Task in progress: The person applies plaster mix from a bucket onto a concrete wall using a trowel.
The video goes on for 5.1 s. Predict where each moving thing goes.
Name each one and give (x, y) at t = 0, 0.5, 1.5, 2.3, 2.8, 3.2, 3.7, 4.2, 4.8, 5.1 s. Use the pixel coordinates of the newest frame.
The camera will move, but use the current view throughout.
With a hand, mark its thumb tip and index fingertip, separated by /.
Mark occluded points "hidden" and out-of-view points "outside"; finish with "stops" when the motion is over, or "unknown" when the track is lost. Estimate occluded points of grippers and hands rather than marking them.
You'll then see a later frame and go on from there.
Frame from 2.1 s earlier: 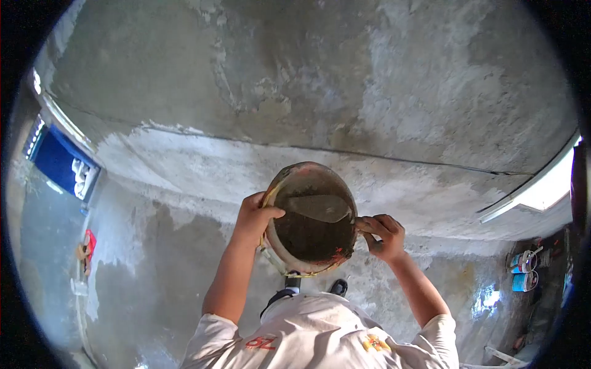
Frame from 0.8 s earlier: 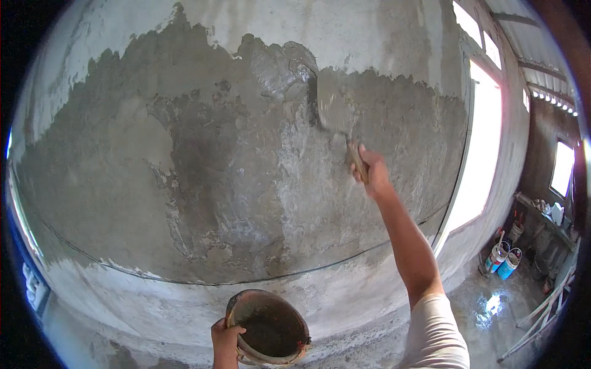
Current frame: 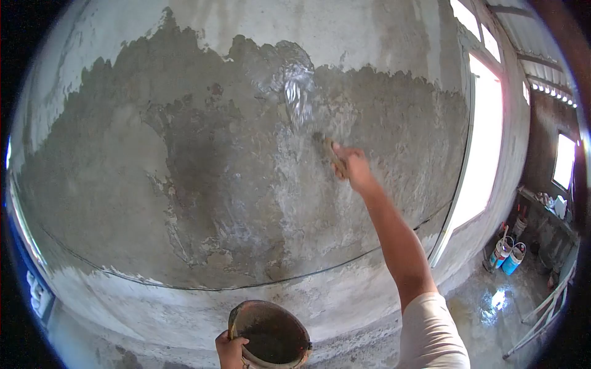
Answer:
plaster-stained bucket: (270, 335) (288, 334) (339, 331) (339, 327) (316, 331) (306, 324) (297, 332) (272, 339) (265, 342) (267, 341)
wooden-handled trowel: (307, 123) (338, 290) (359, 339) (342, 330) (315, 336) (348, 299) (360, 96) (338, 133) (299, 135) (320, 77)
left hand: (245, 340)/(239, 333) (265, 339)/(261, 333) (322, 337)/(316, 330) (321, 329)/(320, 319) (296, 333)/(297, 320) (280, 328)/(278, 315) (271, 334)/(268, 325) (245, 347)/(241, 340) (239, 349)/(233, 347) (240, 349)/(236, 346)
right hand: (335, 144)/(334, 159) (361, 309)/(357, 314) (381, 342)/(379, 336) (373, 323)/(363, 321) (347, 343)/(341, 333) (373, 312)/(377, 303) (377, 141)/(380, 138) (362, 155)/(354, 171) (326, 152)/(327, 170) (341, 98)/(335, 118)

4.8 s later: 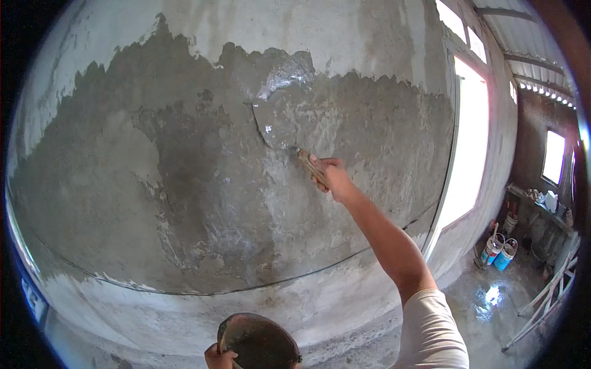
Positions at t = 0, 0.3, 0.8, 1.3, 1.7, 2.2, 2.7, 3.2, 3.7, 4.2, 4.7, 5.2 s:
plaster-stained bucket: (260, 344) (261, 343) (263, 343) (283, 335) (307, 330) (320, 329) (299, 334) (289, 320) (300, 319) (299, 324) (289, 329) (278, 330)
wooden-handled trowel: (286, 139) (306, 83) (291, 161) (348, 136) (356, 277) (329, 334) (308, 340) (335, 282) (360, 100) (343, 125) (339, 96) (328, 89)
left hand: (234, 352)/(228, 349) (235, 352)/(231, 349) (232, 347)/(226, 343) (259, 344)/(253, 336) (285, 337)/(281, 326) (301, 333)/(299, 314) (276, 337)/(274, 324) (262, 323)/(261, 310) (274, 320)/(269, 307) (275, 329)/(269, 319) (262, 335)/(256, 327) (252, 337)/(247, 330)
right hand: (312, 155)/(314, 173) (327, 102)/(321, 123) (324, 174)/(333, 176) (369, 152)/(368, 169) (383, 282)/(385, 276) (355, 326)/(346, 324) (341, 342)/(335, 335) (367, 296)/(370, 284) (379, 141)/(385, 134) (366, 145)/(361, 156) (355, 118)/(344, 128) (348, 107)/(340, 123)

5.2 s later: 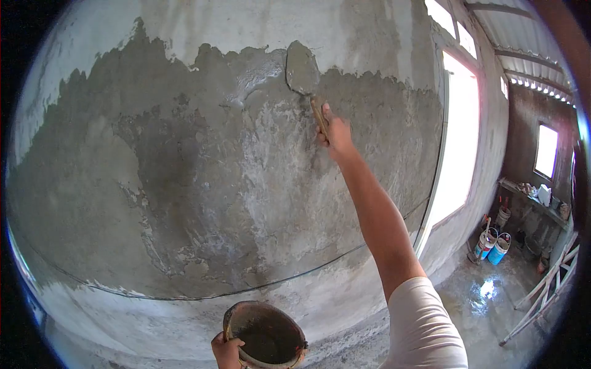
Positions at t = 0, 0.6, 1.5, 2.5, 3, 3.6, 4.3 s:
plaster-stained bucket: (265, 335) (271, 339) (257, 341) (310, 330) (313, 330) (295, 318) (277, 326)
wooden-handled trowel: (307, 87) (326, 83) (309, 145) (332, 331) (313, 347) (330, 289) (341, 83)
left hand: (239, 342)/(234, 335) (245, 346)/(239, 339) (233, 350)/(228, 345) (292, 337)/(288, 326) (295, 335)/(293, 325) (268, 325)/(262, 312) (247, 333)/(244, 323)
right hand: (327, 105)/(320, 122) (345, 105)/(334, 117) (329, 168)/(324, 183) (363, 324)/(354, 320) (346, 344)/(335, 339) (358, 300)/(363, 288) (359, 108)/(352, 116)

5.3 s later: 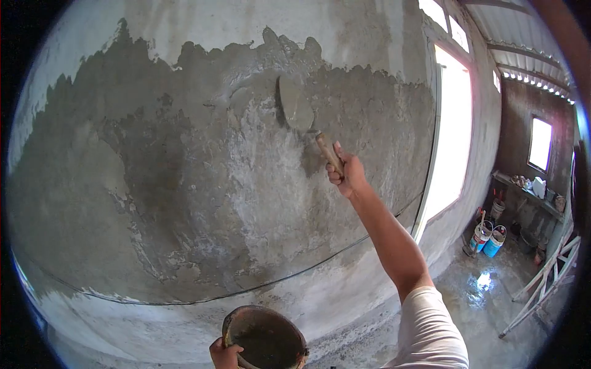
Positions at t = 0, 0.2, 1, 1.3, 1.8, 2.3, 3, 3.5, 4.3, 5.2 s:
plaster-stained bucket: (265, 339) (263, 337) (257, 345) (253, 340) (261, 340) (283, 307) (307, 299) (286, 318) (272, 331) (323, 312)
wooden-handled trowel: (305, 122) (322, 80) (293, 312) (274, 343) (269, 345) (331, 240) (325, 99) (323, 71) (317, 93) (348, 254)
left hand: (239, 348)/(234, 341) (239, 348)/(233, 340) (235, 349)/(231, 336) (232, 346)/(228, 324) (235, 345)/(234, 329) (254, 312)/(250, 296) (282, 307)/(275, 299) (261, 329)/(254, 320) (247, 345)/(241, 337) (310, 329)/(304, 325)
right hand: (338, 140)/(329, 154) (344, 104)/(335, 118) (340, 315)/(329, 306) (309, 339)/(298, 334) (310, 350)/(301, 341) (362, 261)/(368, 247) (357, 118)/(352, 126) (347, 94)/(337, 99) (341, 116)/(335, 131) (368, 332)/(367, 326)

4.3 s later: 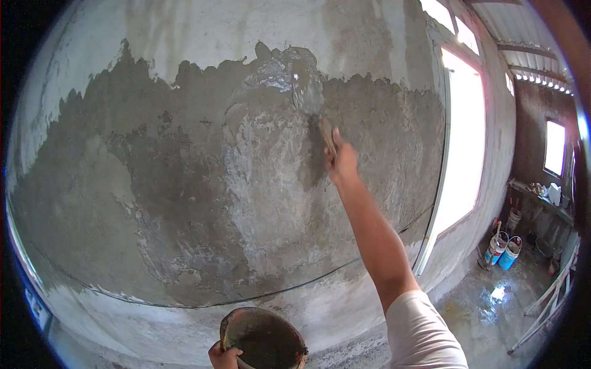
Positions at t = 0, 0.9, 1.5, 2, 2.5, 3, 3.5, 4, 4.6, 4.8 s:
plaster-stained bucket: (263, 340) (317, 326) (331, 324) (316, 332) (302, 323) (310, 302) (326, 289) (328, 308) (293, 332) (285, 336)
wooden-handled trowel: (311, 106) (344, 270) (351, 335) (324, 349) (319, 316) (336, 280) (361, 100) (356, 124) (325, 106) (324, 126)
left hand: (237, 350)/(232, 342) (302, 342)/(297, 337) (312, 335)/(307, 329) (303, 336)/(299, 330) (279, 332)/(275, 320) (278, 304)/(275, 288) (291, 290)/(285, 274) (297, 311)/(290, 297) (263, 339)/(256, 328) (257, 342)/(250, 329)
right hand: (337, 129)/(331, 144) (365, 348)/(365, 343) (382, 331)/(372, 327) (353, 343)/(339, 342) (346, 325)/(341, 316) (366, 296)/(367, 283) (379, 128)/(377, 140) (376, 142)/(367, 147) (341, 121)/(327, 133) (343, 141)/(331, 158)

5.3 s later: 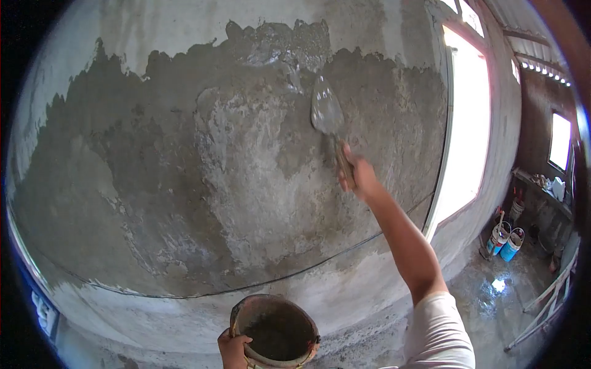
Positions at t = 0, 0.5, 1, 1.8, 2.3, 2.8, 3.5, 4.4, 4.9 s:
plaster-stained bucket: (274, 332) (285, 331) (301, 329) (295, 302) (292, 313) (272, 322) (273, 323) (275, 321) (295, 320)
wooden-handled trowel: (330, 125) (330, 306) (314, 341) (335, 256) (350, 67) (357, 112) (300, 82) (343, 95) (347, 73)
left hand: (246, 338)/(238, 327) (268, 338)/(263, 329) (288, 335)/(285, 329) (269, 314)/(266, 302) (263, 324)/(257, 313) (248, 334)/(244, 326) (249, 340)/(244, 331) (251, 337)/(246, 328) (273, 336)/(267, 327)
right hand: (347, 145)/(338, 163) (364, 307)/(359, 298) (343, 329)/(331, 329) (361, 274)/(361, 261) (369, 88)/(364, 106) (377, 133)/(366, 144) (326, 100)/(320, 117) (360, 115)/(351, 133) (364, 90)/(354, 109)

